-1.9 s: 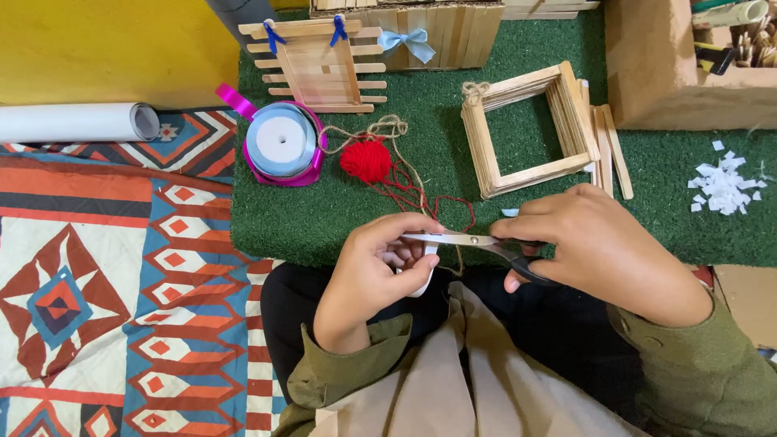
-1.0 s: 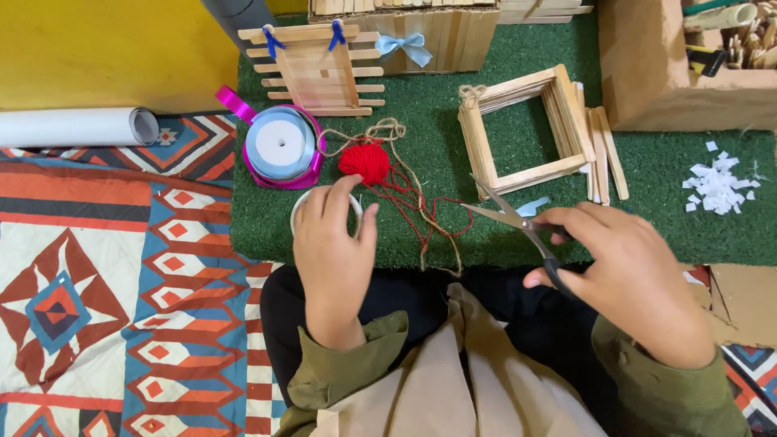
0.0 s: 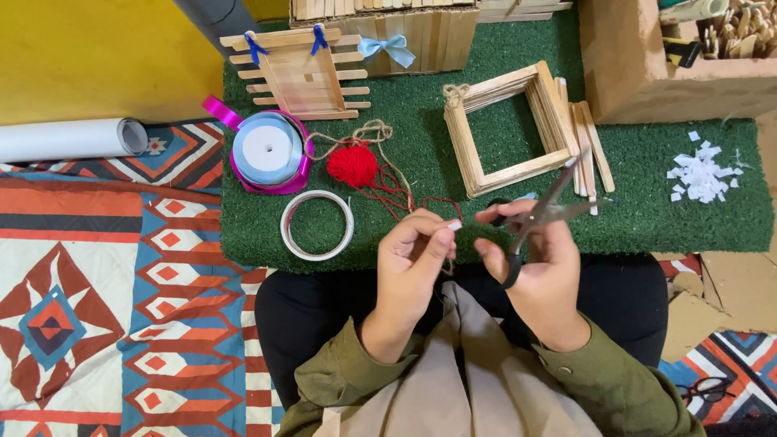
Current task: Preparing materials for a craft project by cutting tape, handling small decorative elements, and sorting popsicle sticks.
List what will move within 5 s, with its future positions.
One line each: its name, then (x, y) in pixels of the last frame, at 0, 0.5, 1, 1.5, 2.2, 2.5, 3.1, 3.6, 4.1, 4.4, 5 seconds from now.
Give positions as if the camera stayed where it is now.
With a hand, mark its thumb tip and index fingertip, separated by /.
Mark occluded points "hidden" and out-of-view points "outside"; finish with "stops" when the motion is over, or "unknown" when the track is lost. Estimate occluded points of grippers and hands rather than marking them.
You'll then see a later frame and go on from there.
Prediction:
black-handled scissors: (533, 220) (535, 241) (534, 241) (526, 229) (453, 242) (455, 237) (454, 239) (480, 226) (458, 237) (452, 228) (438, 207)
small white tape piece: (454, 225) hidden hidden hidden (441, 225) (446, 224) (446, 222) (414, 204) (378, 184) (355, 171) (382, 172)
left hand: (450, 230)/(455, 232) (478, 237)/(479, 243) (481, 237)/(487, 226) (479, 236)/(478, 234) (439, 221)/(421, 219) (441, 221)/(419, 223) (439, 221)/(420, 221) (423, 219)/(414, 199) (434, 218)/(430, 221) (398, 216)/(400, 218) (409, 232)/(430, 221)
right hand: (470, 243)/(498, 209) (478, 236)/(506, 222) (483, 240)/(507, 230) (478, 243)/(497, 224) (437, 297)/(456, 248) (442, 298)/(458, 243) (443, 292)/(457, 242) (464, 265)/(493, 220) (486, 272)/(478, 225) (488, 268)/(490, 220) (451, 223)/(447, 209)

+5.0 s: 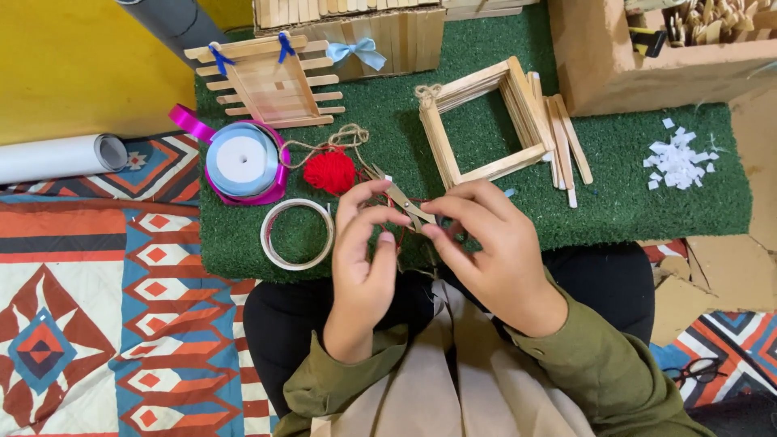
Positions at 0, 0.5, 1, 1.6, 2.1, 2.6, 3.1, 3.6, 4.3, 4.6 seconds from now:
longer light blue ribbon strip: (488, 204) (490, 204) (483, 210) (454, 225) (449, 224) (452, 225) (454, 225) (458, 229) stops
small white tape piece: (356, 175) (378, 174) (433, 187) hidden hidden hidden hidden hidden hidden hidden
left hand: (388, 234)/(408, 222) (404, 224)/(391, 184) (446, 234)/(444, 198) (458, 232)/(453, 239) (450, 226)/(451, 235) (450, 224)/(451, 229) (457, 228)/(454, 233) stops
right hand: (428, 223)/(423, 208) (505, 205)/(497, 194) (493, 219)/(498, 194) (462, 241)/(486, 212) (458, 245)/(483, 217) (465, 244)/(489, 200) (464, 244)/(485, 203) (468, 236)/(496, 195) (472, 231)/(509, 199) (472, 230)/(507, 202)

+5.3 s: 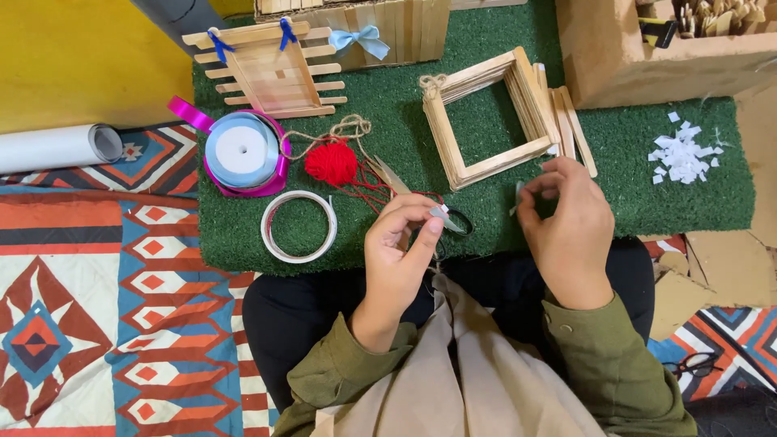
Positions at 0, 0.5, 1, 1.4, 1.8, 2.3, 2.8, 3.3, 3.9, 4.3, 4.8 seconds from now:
longer light blue ribbon strip: (447, 221) (454, 221) (461, 226) (452, 230) (459, 234) (475, 242) (469, 236) (457, 224) (462, 227) stops
small white tape piece: (443, 209) (444, 210) (454, 213) (449, 221) (448, 220) (463, 217) (463, 219) (444, 202) (444, 209) (448, 207) (454, 213)
left hand: (439, 217)/(440, 224) (447, 221)/(446, 230) (462, 231)/(466, 227) (452, 229)/(458, 226) (449, 228)/(454, 228) (471, 240)/(469, 241) (469, 237)/(467, 240) (459, 226)/(460, 222) (462, 222)/(467, 224) (463, 224)/(465, 226) (467, 234)/(467, 226)
right hand: (528, 193)/(544, 168) (467, 233)/(467, 235) (467, 227)/(467, 229) (456, 228)/(458, 228) (463, 235)/(463, 226) (477, 233)/(481, 242) (477, 228)/(481, 233) (468, 218)/(466, 217) (470, 219)/(464, 220) (477, 219)/(469, 222) (468, 221)/(468, 216)

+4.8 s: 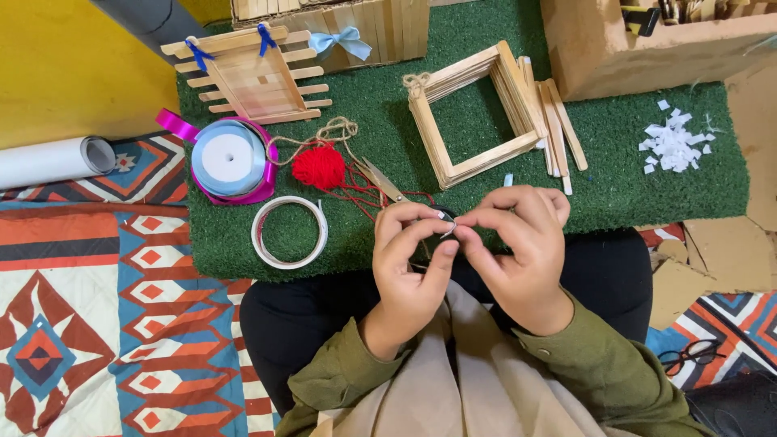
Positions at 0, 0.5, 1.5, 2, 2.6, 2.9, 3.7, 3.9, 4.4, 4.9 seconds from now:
longer light blue ribbon strip: (448, 232) (439, 233) (443, 232) (447, 232) (440, 232) (437, 234) (461, 247) (451, 241) (453, 236) (445, 238)
small white tape piece: (441, 215) (434, 214) (425, 218) (428, 208) (426, 204) (431, 208) (445, 211) (445, 209) (435, 208) (426, 217)
left hand: (455, 236)/(455, 227) (440, 229)/(444, 231) (445, 232)/(447, 232) (448, 230)/(451, 230) (447, 232)/(443, 233) (439, 233)/(442, 234) (444, 239)/(452, 246) (444, 234)/(451, 241) (443, 232)/(446, 237) (445, 233)/(445, 236)
right hand: (455, 222)/(455, 218) (446, 233)/(444, 226) (449, 232)/(446, 228) (457, 229)/(451, 230) (452, 233)/(445, 226) (452, 232)/(443, 230) (450, 256)/(457, 226) (461, 246)/(460, 238) (457, 241)/(464, 233) (452, 232)/(449, 229)

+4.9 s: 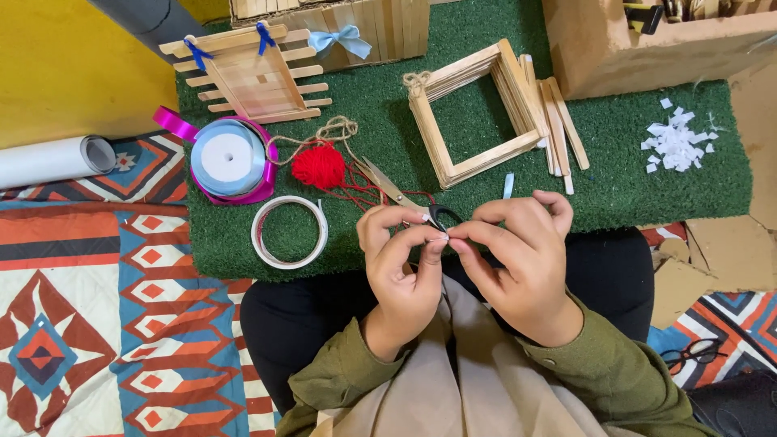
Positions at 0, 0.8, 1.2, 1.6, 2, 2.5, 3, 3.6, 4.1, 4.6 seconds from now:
longer light blue ribbon strip: (446, 238) (450, 241) (459, 238) (456, 239) (466, 232) (448, 224) (446, 225) (450, 224) (454, 233) (453, 235)
small white tape piece: (426, 217) (428, 222) (438, 220) (431, 214) (444, 217) (428, 217) (429, 214) (437, 215) stops
left hand: (445, 233)/(446, 236) (454, 236)/(451, 239) (463, 249)/(455, 241) (454, 238)/(453, 234) (459, 238)/(457, 238) (451, 233)/(450, 233) (451, 233)/(450, 238) (454, 235)/(454, 237) (444, 240)/(449, 245) (441, 240)/(444, 247)
right hand: (452, 231)/(449, 229) (460, 233)/(457, 234) (458, 240)/(461, 221) (466, 240)/(465, 238) (467, 231)/(474, 217) (457, 231)/(452, 229) (460, 233)/(457, 235) (459, 233)/(460, 235) (456, 243)/(458, 236) (453, 240)/(467, 234)

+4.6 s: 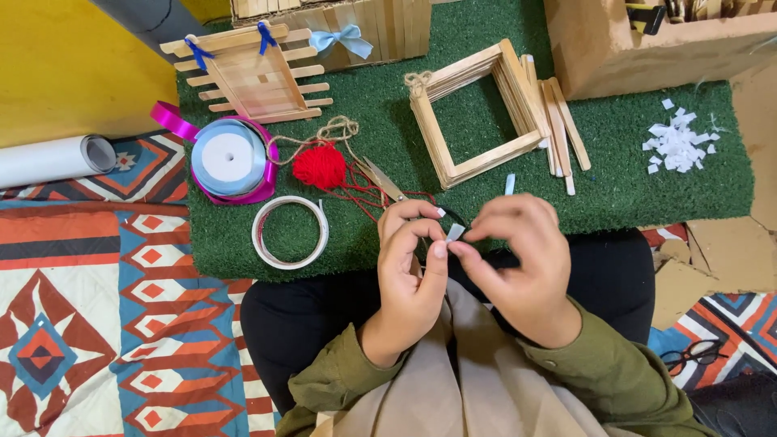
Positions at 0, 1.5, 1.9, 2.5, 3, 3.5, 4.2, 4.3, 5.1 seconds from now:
longer light blue ribbon strip: (454, 233) (467, 221) (453, 220) stops
left hand: (442, 239)/(445, 246) (467, 232)/(459, 237) (453, 230)/(449, 233) (455, 233)/(452, 230) (458, 235)/(452, 231) (451, 230)/(451, 230) (451, 230)/(455, 232) stops
right hand: (454, 238)/(469, 233) (472, 218)/(469, 228) (465, 224)/(453, 230) (459, 228)/(456, 228) (458, 227)/(457, 227) (462, 226)/(453, 227) (459, 229)/(459, 232) stops

